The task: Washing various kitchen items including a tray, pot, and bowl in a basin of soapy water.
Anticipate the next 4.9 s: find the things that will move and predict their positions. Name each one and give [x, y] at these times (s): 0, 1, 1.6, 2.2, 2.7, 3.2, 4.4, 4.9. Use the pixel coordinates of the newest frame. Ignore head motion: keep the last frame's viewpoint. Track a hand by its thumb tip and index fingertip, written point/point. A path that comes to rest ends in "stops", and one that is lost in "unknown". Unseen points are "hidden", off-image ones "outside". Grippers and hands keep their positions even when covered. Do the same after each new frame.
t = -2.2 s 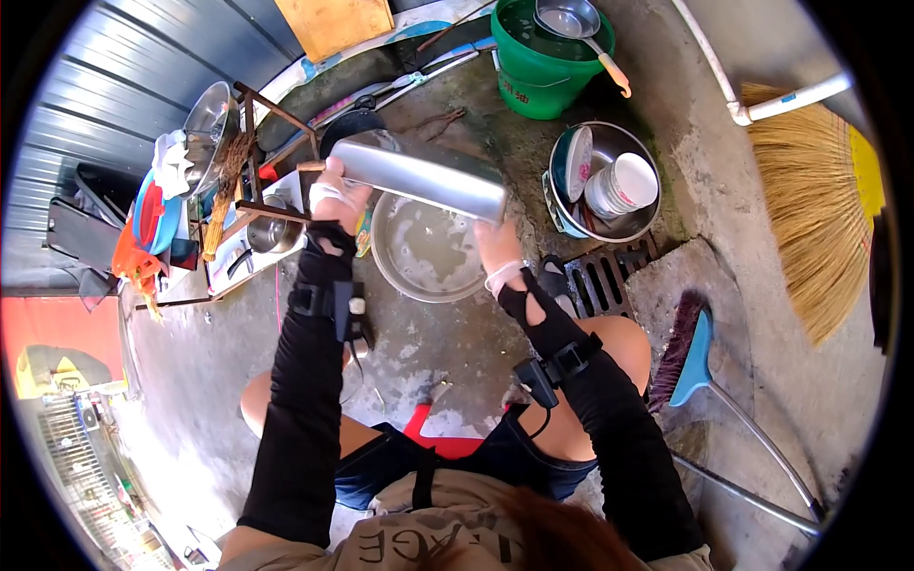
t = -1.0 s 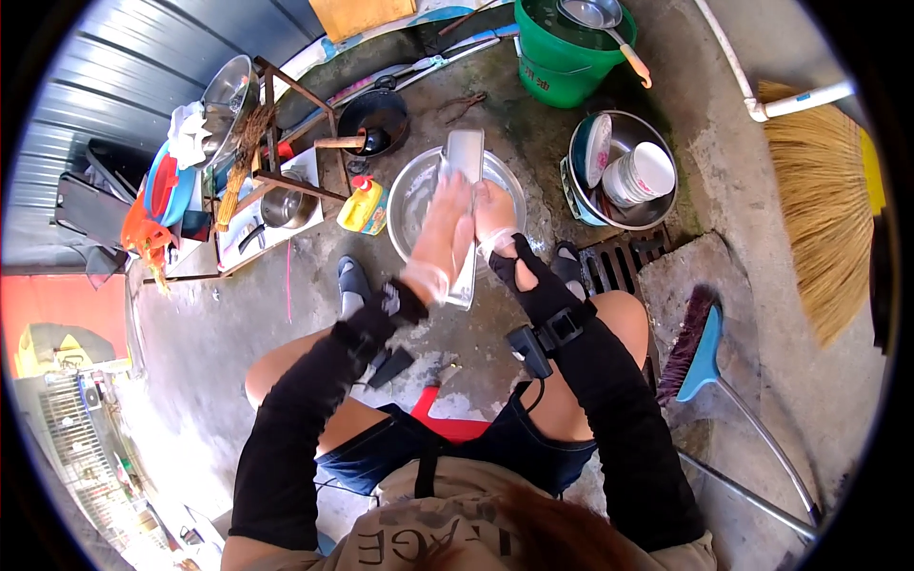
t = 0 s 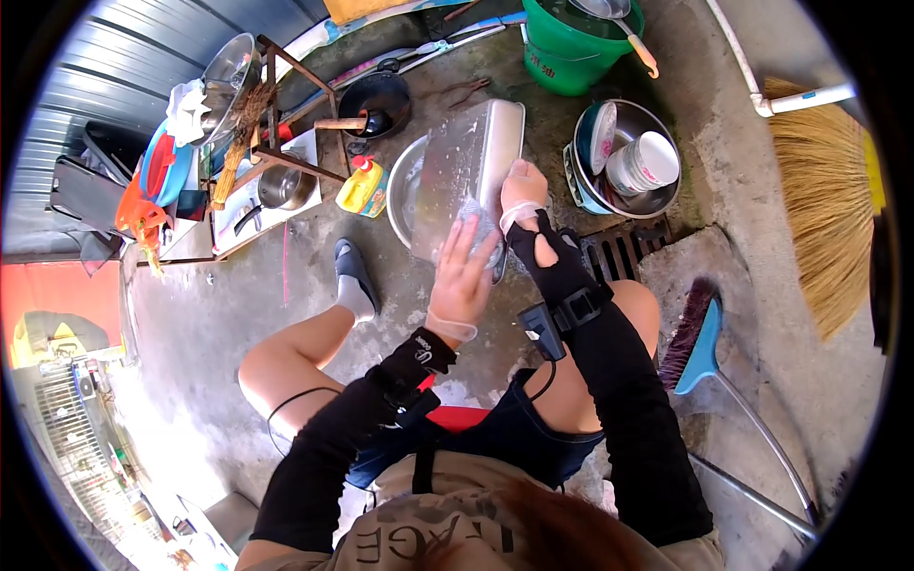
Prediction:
rectangular metal tray: [466, 178] [455, 215] [460, 203] [445, 199] [469, 162] [482, 160] [464, 178] [478, 155]
grey scrubbing cloth: [480, 228] [398, 146] [401, 149] [412, 120] [414, 167] [417, 213] [399, 184] [435, 167]
left hand: [483, 264]/[488, 226] [400, 147]/[400, 139] [401, 147]/[398, 140] [403, 121]/[414, 112] [410, 185]/[417, 175] [403, 201]/[432, 181] [355, 205]/[345, 190] [450, 168]/[447, 175]
right hand: [522, 156]/[509, 166] [523, 173]/[509, 191] [516, 170]/[505, 176] [480, 179]/[479, 190] [567, 143]/[539, 159] [572, 165]/[546, 166] [462, 181]/[443, 183] [499, 155]/[495, 175]

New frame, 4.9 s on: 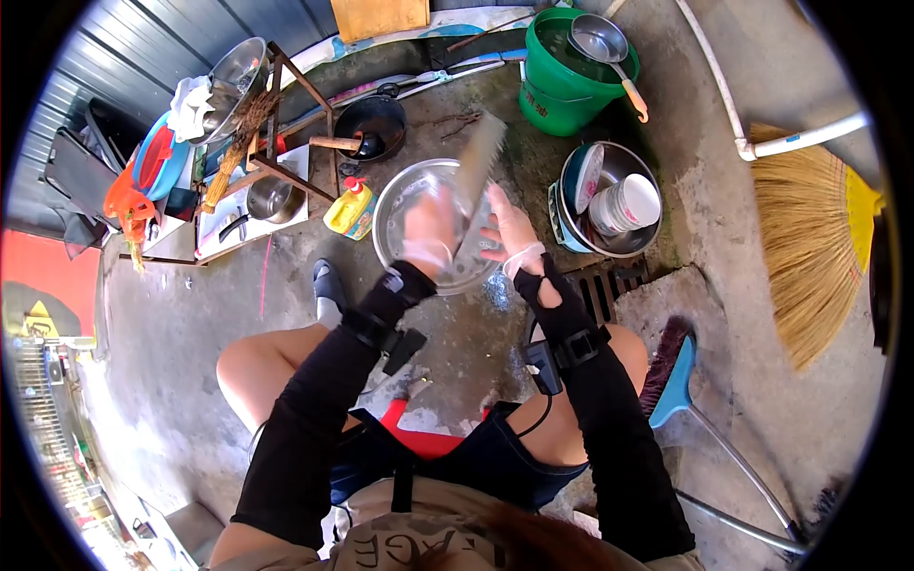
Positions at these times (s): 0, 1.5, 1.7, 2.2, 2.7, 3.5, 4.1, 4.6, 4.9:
rectangular metal tray: [476, 186] [466, 203] [460, 211] [463, 208] [481, 207] [466, 205] [473, 215] [431, 235] [459, 218]
grey scrubbing cloth: [433, 193] [487, 221] [445, 182] [444, 142] [490, 180] [463, 231] [456, 224] [473, 148] [488, 246]
left hand: [448, 195]/[444, 202] [470, 194]/[470, 185] [451, 176]/[454, 168] [444, 162]/[445, 155] [463, 185]/[465, 177] [449, 227]/[451, 204] [452, 228]/[464, 212] [481, 158]/[480, 146] [486, 237]/[492, 221]
right hand: [496, 187]/[489, 206] [517, 242]/[527, 208] [514, 246]/[525, 209] [516, 241]/[527, 205] [522, 241]/[532, 205] [508, 240]/[525, 204] [514, 244]/[523, 221] [488, 263]/[498, 226] [511, 252]/[522, 221]

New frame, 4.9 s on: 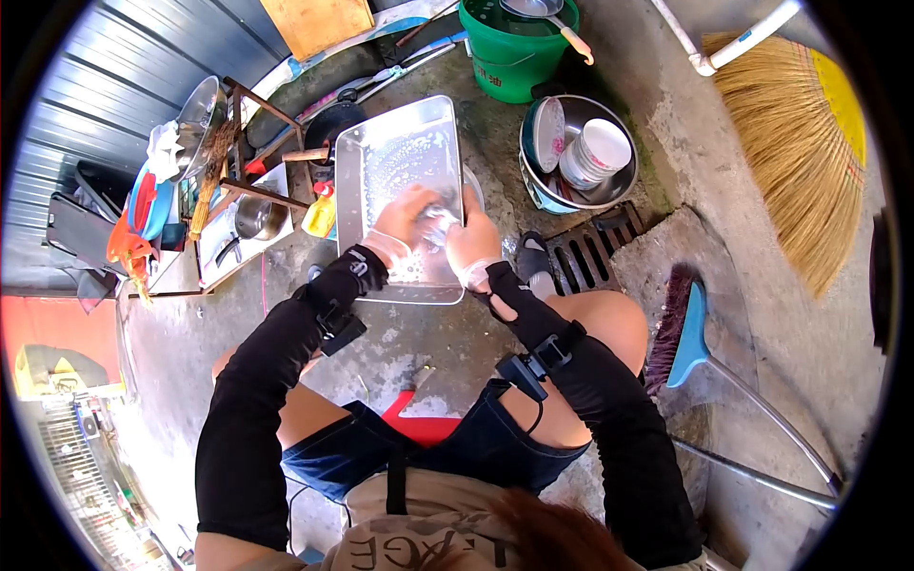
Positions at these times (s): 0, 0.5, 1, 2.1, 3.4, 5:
rectangular metal tray: [401, 197] [404, 240] [407, 229] [377, 229] [412, 156] [416, 142]
grey scrubbing cloth: [436, 218] [405, 134] [393, 134] [332, 180] [376, 223] [398, 218]
left hand: [432, 210]/[434, 193] [394, 134]/[396, 124] [394, 135]/[381, 131] [344, 166]/[342, 162] [373, 242]/[369, 230] [408, 216]/[392, 211]
right hand: [458, 219]/[466, 188] [453, 245]/[452, 192] [457, 244]/[448, 190] [447, 238]/[437, 179] [427, 191]/[439, 160] [445, 201]/[446, 187]

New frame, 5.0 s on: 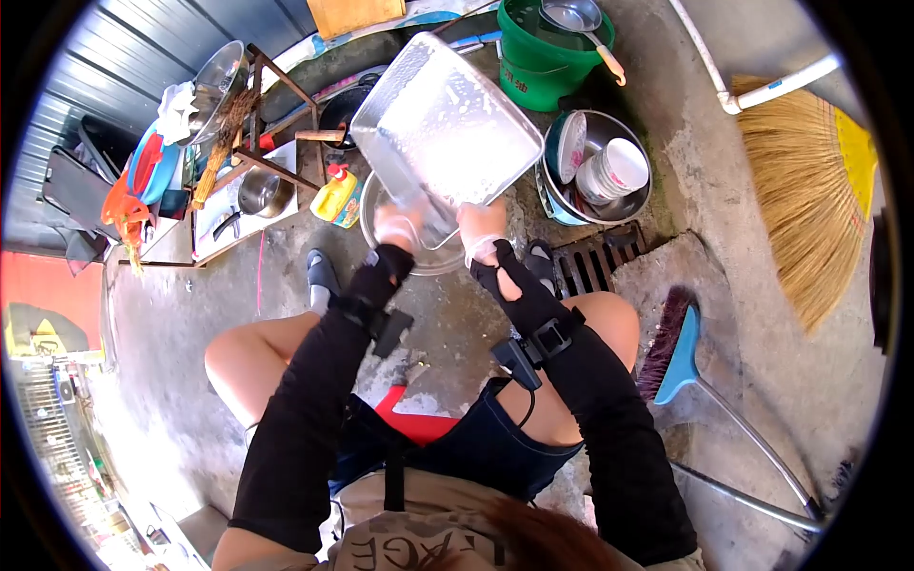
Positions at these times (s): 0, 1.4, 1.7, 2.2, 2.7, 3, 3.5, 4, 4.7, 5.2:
rectangular metal tray: [446, 136] [491, 117] [451, 134] [443, 149] [458, 117] [429, 111] [450, 103] [446, 129] [484, 149] [662, 132]
grey scrubbing cloth: [411, 210] [439, 198] [378, 191] [368, 196] [418, 217] [400, 192] [396, 125] [394, 194] [369, 140] [331, 179]
left hand: [422, 210]/[406, 202] [435, 177]/[412, 189] [398, 185]/[402, 187] [385, 197]/[381, 189] [426, 204]/[435, 208] [401, 188]/[381, 197] [391, 142]/[388, 105] [412, 229]/[414, 211] [377, 158]/[375, 130] [336, 178]/[330, 167]
right hand: [468, 200]/[470, 185] [476, 197]/[483, 183] [480, 189]/[488, 174] [485, 191]/[494, 179] [453, 199]/[453, 189] [439, 211]/[444, 210] [451, 186]/[447, 182] [469, 186]/[465, 189] [538, 209]/[515, 205] [728, 195]/[722, 191]

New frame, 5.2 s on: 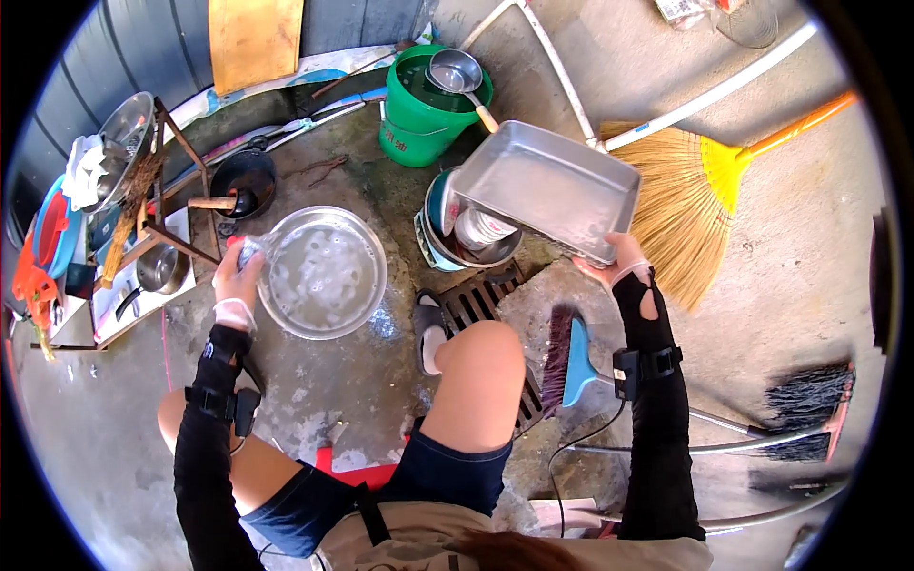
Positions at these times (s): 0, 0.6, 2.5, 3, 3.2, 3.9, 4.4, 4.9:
rectangular metal tray: [546, 190] [545, 173] [501, 171] stops
grey scrubbing cloth: [251, 254] [277, 283] [268, 305] [291, 150] [251, 131] [250, 236] hidden hidden
small dark clay mortar: [243, 203] [243, 203] [243, 203] [243, 203] [243, 203] [255, 213] [262, 188] [319, 262]
wooden pestle: [211, 203] [211, 203] [211, 203] [211, 203] [211, 203] [211, 203] [244, 166] [320, 223]
left hand: [257, 253]/[249, 242] [277, 279]/[271, 272] [290, 287]/[295, 279] [279, 124]/[294, 121] [258, 116]/[254, 114] [258, 212]/[247, 219] [263, 193]/[253, 193] [308, 277]/[309, 274]
right hand: [605, 232]/[599, 227] [592, 189]/[593, 175] [573, 229]/[562, 232] [371, 109]/[342, 107] [348, 241]/[327, 242] [366, 300]/[354, 303] [358, 286]/[346, 290] [339, 243]/[360, 224]

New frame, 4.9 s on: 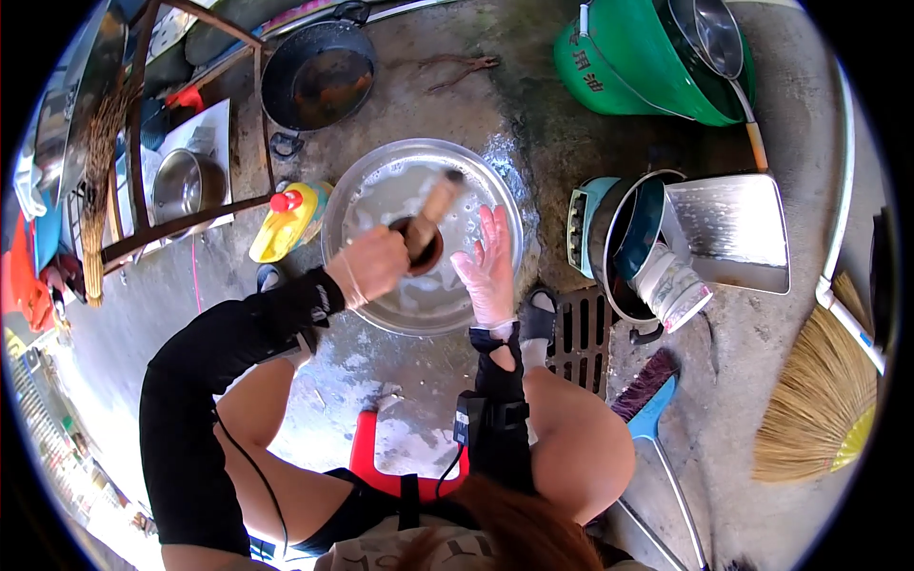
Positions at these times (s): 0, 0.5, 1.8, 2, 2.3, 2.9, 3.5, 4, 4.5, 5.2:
grey scrubbing cloth: hidden hidden [442, 259] [449, 267] [433, 264] [408, 244] [444, 274] [436, 267] [457, 287] [467, 305]
small dark clay mortar: [416, 246] [414, 266] [399, 230] stops
wooden pestle: [433, 211] [477, 281] [434, 332] [429, 344] [420, 340] [427, 335] [439, 327] [429, 334] [426, 327] [435, 321]
left hand: [394, 268]/[396, 265] [403, 290]/[403, 287] [449, 259]/[440, 250] [453, 257]/[449, 262] [417, 246]/[433, 255] [418, 255]/[412, 250] [441, 266]/[439, 262] [434, 267]/[422, 268] [451, 261]/[465, 275] [477, 302]/[475, 293]
right hand: [457, 248]/[498, 205] [517, 277]/[529, 267] [447, 345]/[470, 311] [455, 360]/[471, 324] [456, 345]/[450, 334] [451, 355]/[458, 331] [456, 339]/[470, 313] [442, 347]/[453, 315] [463, 333]/[455, 314] [469, 316]/[457, 323]

